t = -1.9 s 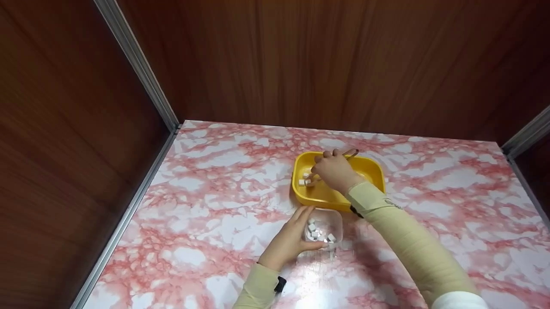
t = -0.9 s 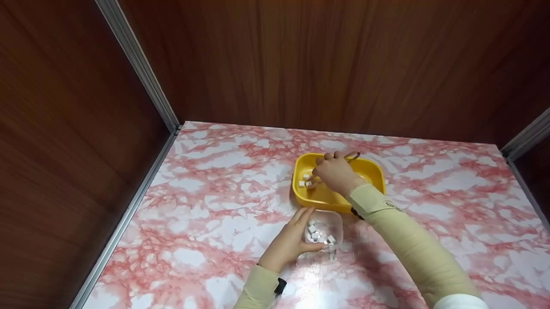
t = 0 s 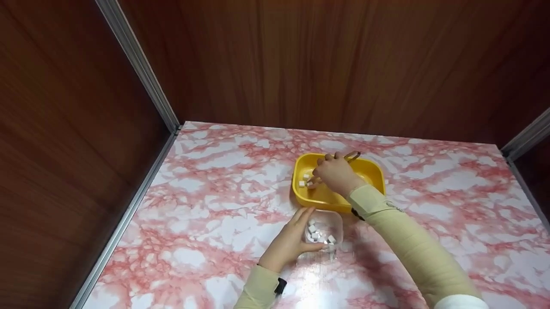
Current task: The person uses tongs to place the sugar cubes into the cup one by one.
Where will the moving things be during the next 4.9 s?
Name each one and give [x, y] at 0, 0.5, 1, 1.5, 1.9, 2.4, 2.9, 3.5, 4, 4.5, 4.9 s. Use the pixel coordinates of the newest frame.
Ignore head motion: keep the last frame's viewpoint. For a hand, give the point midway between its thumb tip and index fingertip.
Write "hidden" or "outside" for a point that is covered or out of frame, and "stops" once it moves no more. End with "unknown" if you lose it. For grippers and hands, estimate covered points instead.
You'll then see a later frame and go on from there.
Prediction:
metal tongs: [324, 175] [327, 175] [332, 175] [337, 177] [342, 180] [344, 195] [343, 212] stops
white sugar cube: [309, 184] [311, 184] [317, 182] [322, 184] [326, 187] [327, 203] [326, 223] [324, 228] stops
right hand: [322, 174] [328, 172] [334, 172] [340, 173] [345, 175] [347, 194] [346, 209] [343, 215] [343, 215] [346, 213] [348, 211]

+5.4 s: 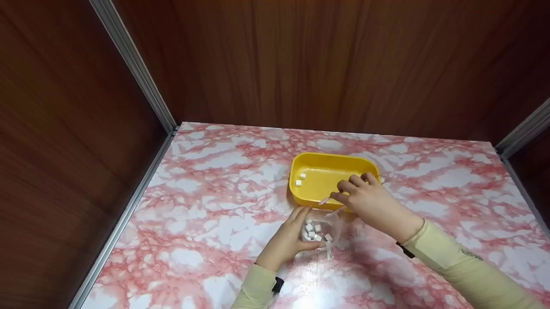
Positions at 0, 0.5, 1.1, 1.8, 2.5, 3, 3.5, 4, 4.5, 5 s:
metal tongs: [340, 203] [344, 184] [342, 168] [332, 168] [321, 170] stops
right hand: [343, 201] [347, 180] [345, 165] [334, 164] [324, 167] [322, 168] [321, 166] [320, 168] [323, 167] [325, 167]

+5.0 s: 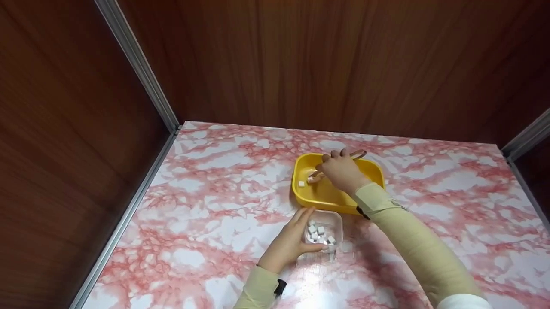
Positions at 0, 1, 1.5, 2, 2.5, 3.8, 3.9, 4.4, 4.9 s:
metal tongs: [326, 171] [336, 172] [341, 175] [345, 178] [350, 185] [345, 219] stops
white sugar cube: [310, 179] [319, 178] [324, 182] [326, 184] [331, 192] [327, 229] [327, 229] [328, 230] [331, 232]
right hand: [329, 168] [338, 169] [345, 171] [349, 175] [356, 183] [350, 216] stops

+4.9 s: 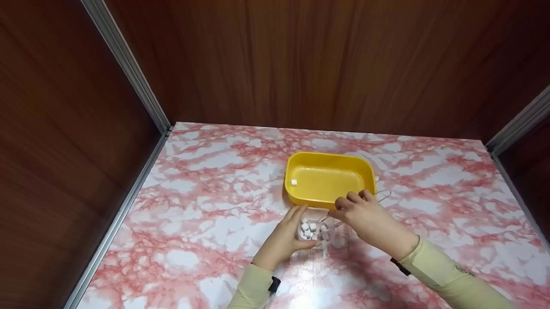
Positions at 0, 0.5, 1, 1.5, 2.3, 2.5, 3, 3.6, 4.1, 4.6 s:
metal tongs: [338, 216] [338, 215] [334, 202] [331, 190] [329, 176] [328, 174] [325, 172] [318, 171] [312, 174] [310, 174]
right hand: [342, 214] [344, 210] [339, 203] [334, 191] [328, 174] [325, 173] [322, 172] [317, 169] [313, 172] [312, 172]

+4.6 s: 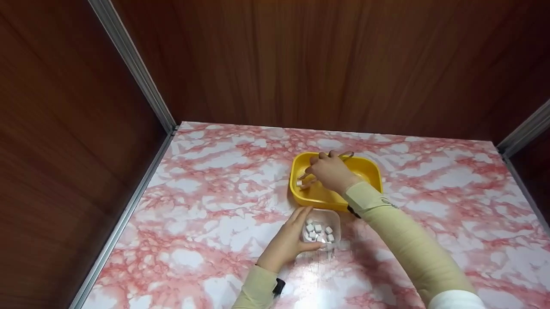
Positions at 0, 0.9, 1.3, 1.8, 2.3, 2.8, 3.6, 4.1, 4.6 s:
metal tongs: [315, 175] [313, 174] [313, 175] [315, 174] [319, 174] [324, 174] [334, 176] [340, 181] [342, 192]
white sugar cube: [299, 183] [299, 183] [300, 184] [302, 183] [305, 183] [308, 183] [317, 183] [321, 187] [323, 199]
right hand: [318, 173] [314, 174] [314, 174] [316, 173] [320, 172] [324, 172] [336, 173] [341, 176] [345, 190]

